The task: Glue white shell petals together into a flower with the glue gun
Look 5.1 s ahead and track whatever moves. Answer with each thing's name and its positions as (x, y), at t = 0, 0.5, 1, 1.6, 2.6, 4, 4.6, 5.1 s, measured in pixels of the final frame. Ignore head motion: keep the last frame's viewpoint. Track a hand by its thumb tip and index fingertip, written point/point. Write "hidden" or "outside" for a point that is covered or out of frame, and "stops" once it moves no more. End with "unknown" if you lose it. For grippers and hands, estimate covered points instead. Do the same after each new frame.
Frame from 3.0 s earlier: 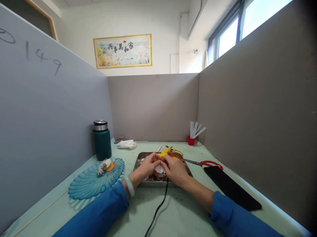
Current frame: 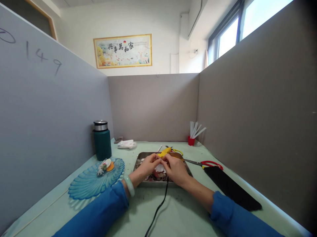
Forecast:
left hand: (163, 159)/(162, 161) (164, 160)/(161, 160) (164, 160)/(162, 160) (164, 161)/(162, 160) (163, 163)/(162, 162) (162, 166)/(162, 165) stops

